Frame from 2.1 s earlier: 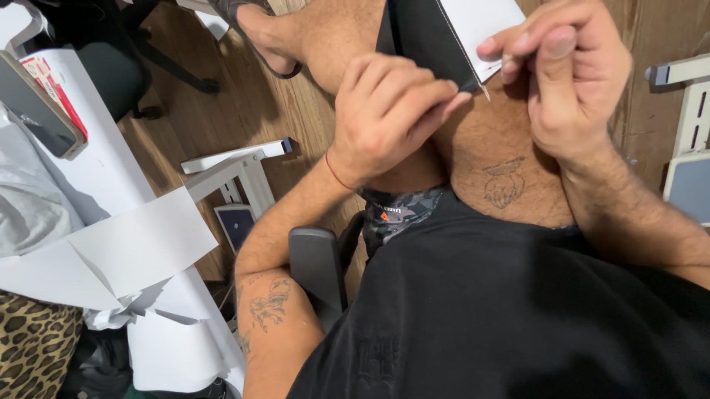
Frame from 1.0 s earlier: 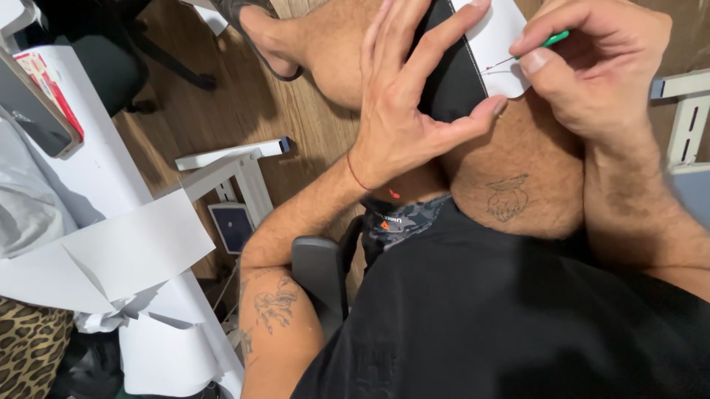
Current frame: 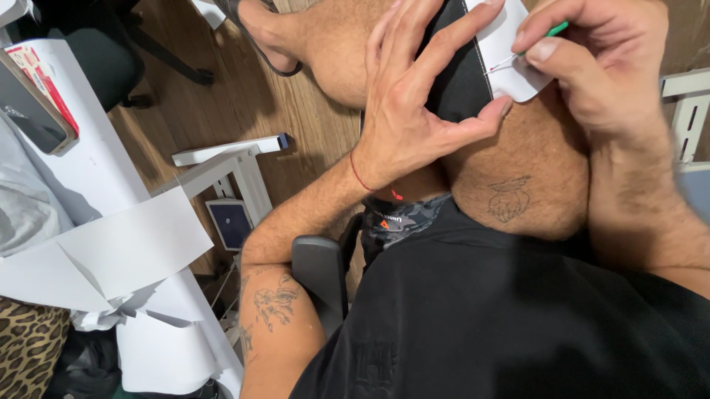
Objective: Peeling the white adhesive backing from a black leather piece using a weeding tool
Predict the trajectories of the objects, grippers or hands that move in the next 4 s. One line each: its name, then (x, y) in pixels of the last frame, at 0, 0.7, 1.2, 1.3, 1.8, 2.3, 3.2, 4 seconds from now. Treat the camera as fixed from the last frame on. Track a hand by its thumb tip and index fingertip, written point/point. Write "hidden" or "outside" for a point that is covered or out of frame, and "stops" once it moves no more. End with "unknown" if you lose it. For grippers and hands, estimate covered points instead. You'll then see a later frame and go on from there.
black and white leather strip: (479, 61) (482, 59) (481, 56) (482, 55) (480, 46) (479, 55) stops
green-handled weeding tool: (537, 42) (547, 27) (539, 42) (540, 41) (542, 42) (541, 38) (547, 35) (541, 36)
left hand: (506, 96)/(489, 14) (509, 99)/(490, 8) (509, 98)/(487, 5) (508, 100)/(485, 4) (507, 98)/outside (504, 100)/(495, 9) (507, 103)/outside (505, 105)/outside
right hand: (528, 38)/(523, 44) (540, 27)/(536, 27) (529, 40)/(528, 42) (529, 39)/(528, 41) (535, 42)/(530, 43) (538, 45)/(529, 41) (544, 39)/(534, 37) (537, 37)/(526, 38)

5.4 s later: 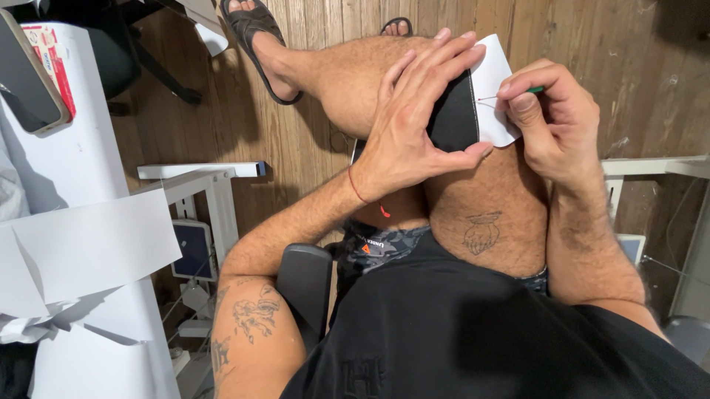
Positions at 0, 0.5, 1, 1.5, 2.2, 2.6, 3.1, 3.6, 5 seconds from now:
black and white leather strip: (472, 102) (471, 101) (472, 101) (470, 105) (478, 96) (476, 93) (537, 263) (521, 231) (471, 123)
green-handled weeding tool: (519, 93) (519, 91) (519, 91) (509, 91) (613, 104) (646, 145) outside (697, 217) hidden
left hand: (491, 143)/(480, 52) (490, 145)/(480, 52) (490, 144)/(479, 53) (489, 147)/(479, 55) (463, 154)/(465, 114) (455, 94)/(479, 77) (446, 275)/(460, 268) (302, 256)/(310, 257) (452, 159)/(460, 65)
right hand: (518, 95)/(509, 94) (518, 92)/(508, 91) (518, 92)/(507, 91) (510, 93)/(500, 90) (642, 83)/(606, 90) (488, 156)/(500, 148) (692, 244)/(653, 238) (697, 174)/(636, 197) unknown

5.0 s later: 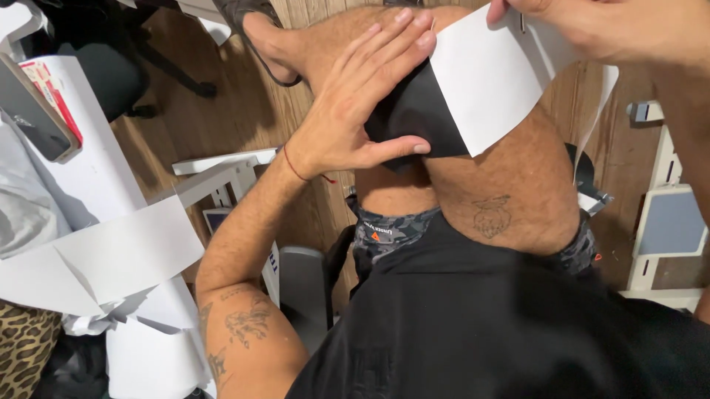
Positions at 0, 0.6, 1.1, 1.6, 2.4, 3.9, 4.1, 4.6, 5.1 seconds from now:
black and white leather strip: (449, 105) (442, 116) (458, 107) (464, 111) (462, 111) (444, 88) (449, 93) (448, 87) (485, 106)
green-handled weeding tool: hidden (554, 59) (657, 73) (549, 177) (551, 182) (542, 109) (547, 111) (540, 107) (572, 53)
left hand: (434, 147)/(428, 40) (457, 146)/(448, 60) (490, 135)/(497, 35) (482, 140)/(499, 35) (481, 146)/(496, 34) (474, 162)/(474, 146) (473, 164)/(473, 148) (476, 163)/(478, 146) (496, 94)/(501, 91)

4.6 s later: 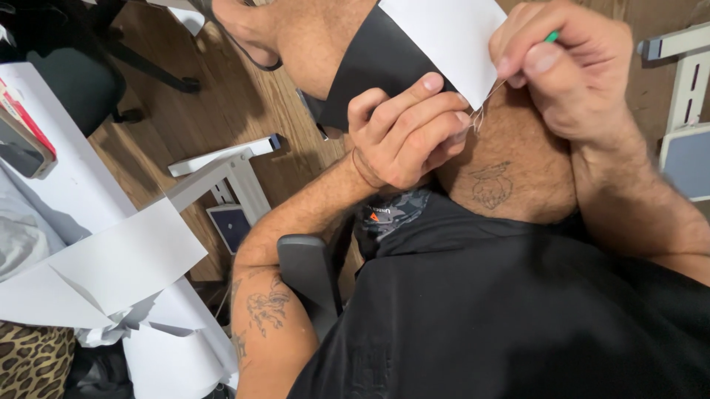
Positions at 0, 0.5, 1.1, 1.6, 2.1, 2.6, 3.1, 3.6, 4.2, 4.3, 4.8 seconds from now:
black and white leather strip: (419, 50) (459, 66) (476, 65) (566, 265) outside outside outside outside outside outside outside
green-handled weeding tool: (527, 60) outside (566, 61) (673, 309) outside hidden outside outside outside outside outside
left hand: (459, 132)/(461, 113) (470, 50)/(475, 46) (483, 47)/(459, 57) (608, 370)/(561, 293) outside outside outside outside outside outside outside
right hand: (527, 44)/(503, 67) outside (547, 50)/(570, 41) (546, 259)/(573, 208) outside unknown

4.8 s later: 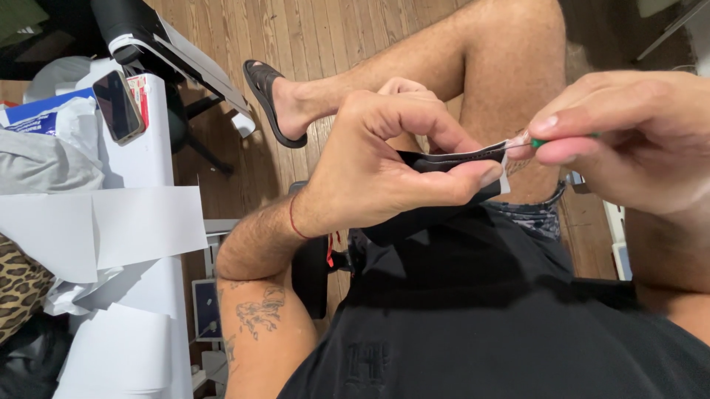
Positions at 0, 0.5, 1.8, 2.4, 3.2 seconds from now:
green-handled weeding tool: (544, 141) (533, 142) (529, 142) (527, 137) (520, 139)
right hand: (540, 150)/(538, 129) (534, 144)/(529, 132) (536, 140)/(534, 128) (537, 143)/(540, 131) (517, 139)/(525, 130)

